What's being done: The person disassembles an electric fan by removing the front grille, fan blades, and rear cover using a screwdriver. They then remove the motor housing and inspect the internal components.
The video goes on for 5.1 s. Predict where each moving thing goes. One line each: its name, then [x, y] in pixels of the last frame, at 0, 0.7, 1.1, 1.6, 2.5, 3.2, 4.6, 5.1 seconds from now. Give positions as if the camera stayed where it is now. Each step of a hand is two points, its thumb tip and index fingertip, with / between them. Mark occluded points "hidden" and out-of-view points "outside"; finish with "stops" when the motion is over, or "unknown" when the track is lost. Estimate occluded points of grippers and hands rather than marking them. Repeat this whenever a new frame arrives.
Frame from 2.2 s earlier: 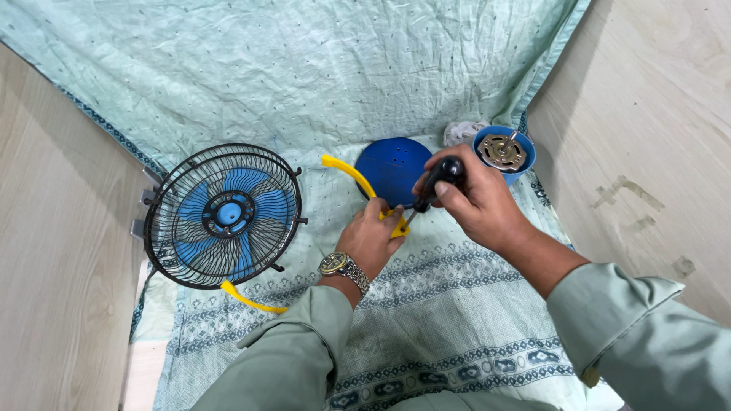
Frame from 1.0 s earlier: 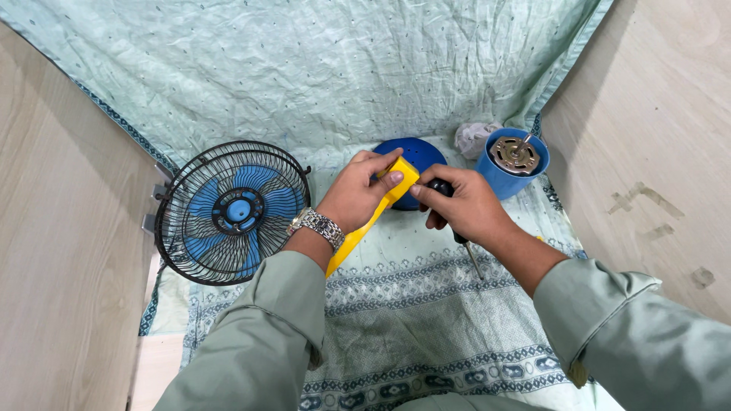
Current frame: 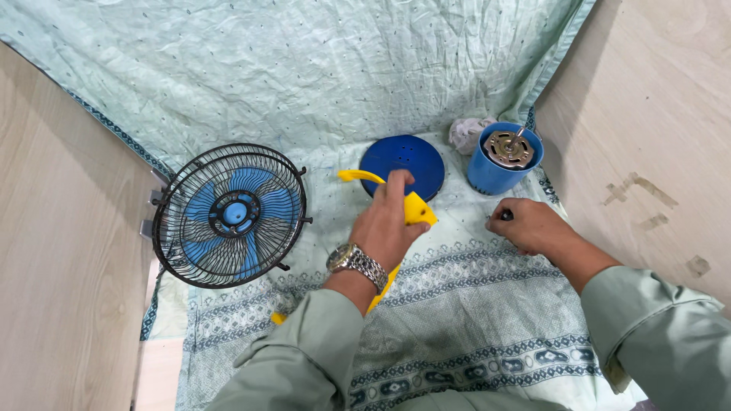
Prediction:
black-handled screwdriver: [506, 216] [443, 211] [433, 240] [441, 192] [411, 202] [408, 205] [402, 198] [407, 192]
yellow curved fan bracket: [409, 223] [388, 206] [395, 229] [392, 233] [392, 231] [393, 231] [406, 248] [406, 238]
yellow pentagonal cover plate: [420, 211] [390, 190] [398, 217] [395, 220] [393, 217] [393, 217] hidden hidden
left hand: [427, 227]/[408, 180] [371, 182]/[382, 189] [397, 214]/[392, 197] [399, 246]/[402, 218] [397, 241]/[404, 220] [397, 240]/[405, 216] [415, 197]/[403, 172] [417, 197]/[418, 184]
right hand: [487, 227]/[494, 226] [420, 224]/[430, 202] [428, 253]/[434, 245] [423, 196]/[419, 175] [404, 191]/[400, 177] [394, 179]/[377, 135] [410, 195]/[395, 158] [409, 197]/[380, 145]

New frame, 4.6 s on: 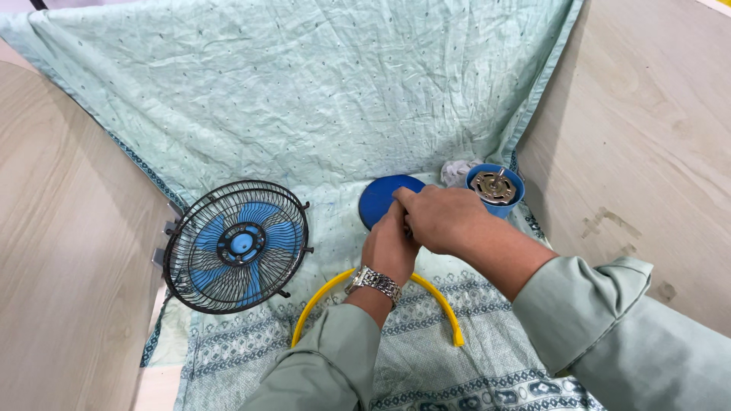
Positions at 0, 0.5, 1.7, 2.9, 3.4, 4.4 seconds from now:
left hand: [419, 228]/[409, 206] [421, 228]/[422, 217] [429, 235]/[424, 218] [427, 241]/[418, 217] [423, 236]/[408, 226] [413, 240]/[417, 229]
right hand: [415, 226]/[401, 194] [414, 226]/[389, 182] [415, 220]/[408, 197] [411, 224]/[415, 213] [402, 215]/[418, 208] [437, 228]/[421, 231]

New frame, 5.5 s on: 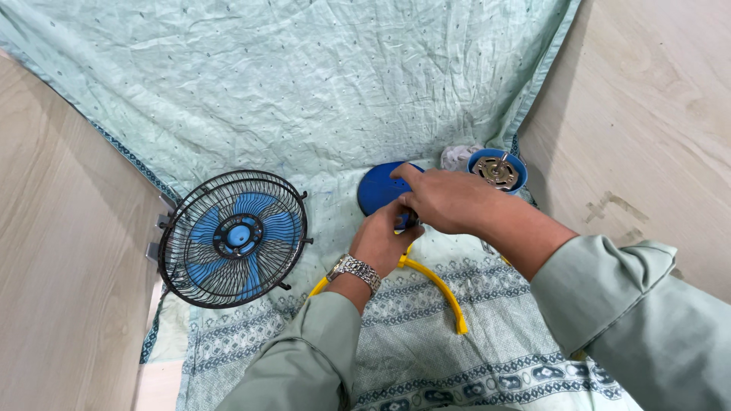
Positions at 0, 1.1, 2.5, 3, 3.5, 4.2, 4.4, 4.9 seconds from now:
right hand: [408, 200]/[405, 178] [421, 215]/[374, 177] [405, 217]/[374, 193] [408, 209]/[374, 185] [406, 205]/[379, 173] [414, 191]/[399, 186] [404, 211]/[393, 199] [395, 203]/[378, 169]

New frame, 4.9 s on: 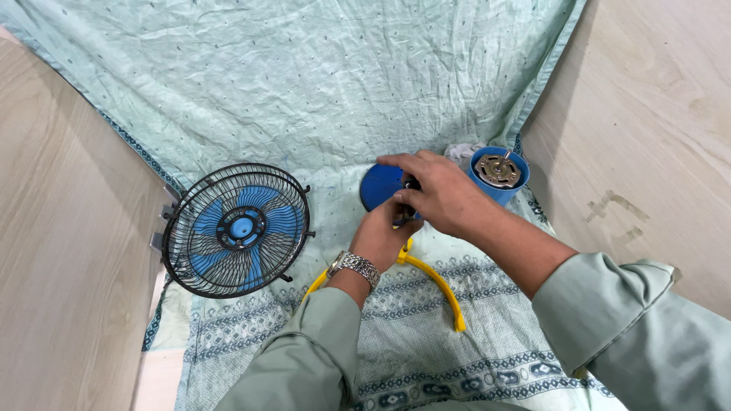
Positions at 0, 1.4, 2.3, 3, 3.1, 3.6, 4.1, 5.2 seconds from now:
black-handled screwdriver: [408, 209] [406, 212] [433, 220] [417, 245] [420, 248] [459, 211] [441, 203] [414, 216]
yellow curved fan bracket: [403, 256] [406, 255] [403, 254] [383, 209] [383, 210] [389, 227] [395, 247] [397, 247]
yellow pentagonal cover plate: hidden hidden [405, 241] [390, 195] [390, 198] [386, 219] [396, 239] [395, 235]
left hand: [421, 222]/[412, 203] [422, 221]/[404, 206] [401, 262]/[407, 234] [373, 197]/[385, 192] [375, 200]/[386, 198] [390, 230]/[384, 200] [399, 257]/[393, 222] [399, 256]/[394, 225]
right hand: [401, 198]/[385, 165] [394, 190]/[386, 139] [434, 194]/[429, 177] [443, 243]/[428, 228] [449, 244]/[434, 230] [495, 200]/[492, 200] [452, 182]/[450, 165] [429, 215]/[398, 200]

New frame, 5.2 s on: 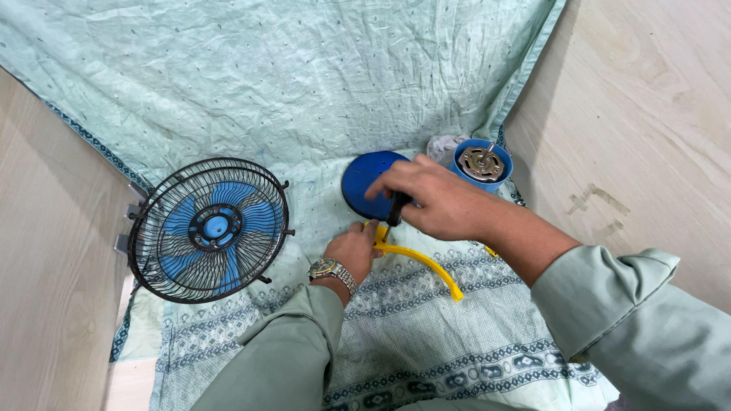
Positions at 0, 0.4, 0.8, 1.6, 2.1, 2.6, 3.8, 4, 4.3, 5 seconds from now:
right hand: [411, 212]/[379, 198] [382, 200]/[359, 165] [392, 192]/[385, 167] [377, 191]/[369, 156] [383, 187]/[382, 161] [391, 188]/[378, 166] [391, 189]/[398, 181] [391, 207]/[367, 180] [383, 196]/[373, 174] [390, 193]/[400, 183]

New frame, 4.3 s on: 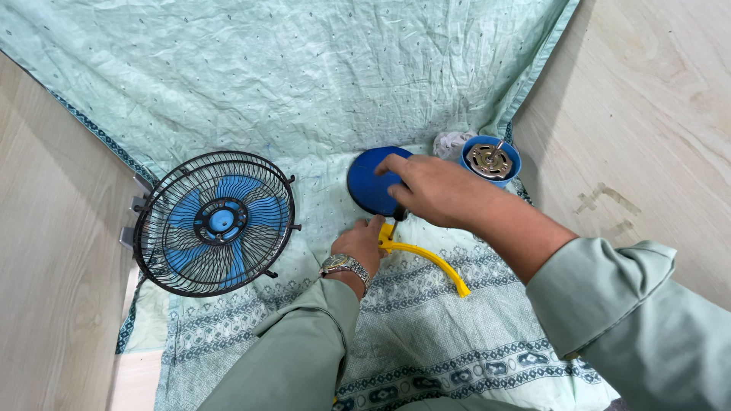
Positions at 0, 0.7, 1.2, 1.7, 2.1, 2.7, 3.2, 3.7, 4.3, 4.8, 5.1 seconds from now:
black-handled screwdriver: [400, 212] [398, 209] [427, 163] [430, 199] [439, 239] [449, 283] [444, 285] [451, 280] [450, 271] stops
yellow curved fan bracket: [385, 243] [386, 243] [385, 234] [373, 201] [384, 207] [397, 235] [402, 232] [398, 236] [383, 232] [375, 227] [387, 212]
yellow pentagonal cover plate: [384, 232] [383, 231] [381, 225] [383, 192] [370, 193] [359, 202] [356, 223] stops
left hand: [383, 254]/[381, 221] [384, 254]/[380, 220] [381, 240]/[373, 213] [364, 189]/[380, 189] [356, 190]/[381, 184] [367, 214]/[353, 191] [398, 220]/[401, 235] [393, 217]/[396, 239] [380, 205]/[381, 244] [365, 194]/[390, 241] [379, 185]/[382, 203]
right hand: [389, 192]/[378, 171] [395, 189]/[405, 180] [454, 138]/[464, 118] [397, 216]/[411, 180] [376, 214]/[408, 194] [401, 238]/[408, 232] [409, 237]/[405, 219] [406, 242]/[404, 215] [418, 251]/[411, 213] [390, 237]/[390, 204] [403, 201]/[389, 193]

